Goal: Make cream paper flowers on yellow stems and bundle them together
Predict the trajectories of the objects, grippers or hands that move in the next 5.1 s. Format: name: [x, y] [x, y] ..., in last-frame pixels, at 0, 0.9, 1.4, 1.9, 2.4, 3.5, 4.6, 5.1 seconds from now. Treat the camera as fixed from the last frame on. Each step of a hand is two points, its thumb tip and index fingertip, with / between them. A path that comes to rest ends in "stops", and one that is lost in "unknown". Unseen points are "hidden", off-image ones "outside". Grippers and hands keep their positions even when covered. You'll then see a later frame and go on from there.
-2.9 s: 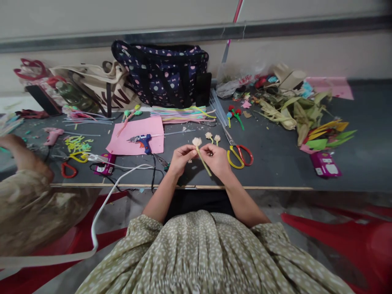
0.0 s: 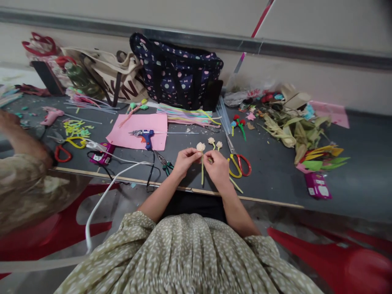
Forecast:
cream flower with yellow pipe-cleaner stem: [202, 154] [199, 155] [201, 153] [199, 153] [201, 152] [196, 155] [194, 152] [192, 146]
left hand: [202, 154]/[200, 155] [201, 154]/[200, 156] [203, 157]/[201, 156] [200, 155]/[198, 155] [202, 156]/[200, 155] [198, 153]/[197, 157] [195, 154]/[194, 153] [193, 147]/[192, 147]
right hand: [206, 156]/[205, 159] [203, 157]/[203, 159] [205, 156]/[203, 158] [204, 156]/[202, 158] [205, 156]/[204, 158] [201, 158]/[199, 161] [202, 160]/[200, 157] [199, 157]/[200, 150]

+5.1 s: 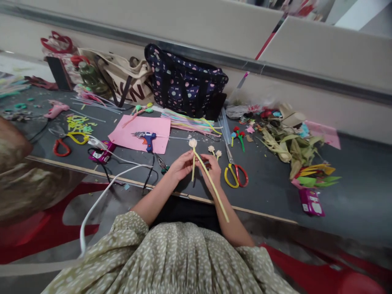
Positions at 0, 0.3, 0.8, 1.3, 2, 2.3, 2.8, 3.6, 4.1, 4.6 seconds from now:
cream flower with yellow pipe-cleaner stem: [194, 152] [196, 152] [198, 157] [200, 160] [202, 170] [201, 174] [201, 173] [202, 171] [203, 177] [204, 174]
left hand: [195, 153]/[194, 153] [197, 155]/[196, 154] [196, 157]/[198, 154] [198, 163]/[196, 148] [200, 164]/[201, 159] [198, 169]/[201, 162] [196, 172]/[200, 159] [198, 174]/[202, 162] [198, 176]/[198, 178] [198, 173]/[198, 175]
right hand: [200, 163]/[201, 157] [200, 156]/[199, 154] [203, 161]/[200, 161] [205, 165]/[203, 164] [203, 171]/[201, 169] [201, 175]/[198, 172] [201, 174]/[197, 173] [203, 173]/[200, 174] [204, 178]/[198, 177] [205, 175]/[201, 175]

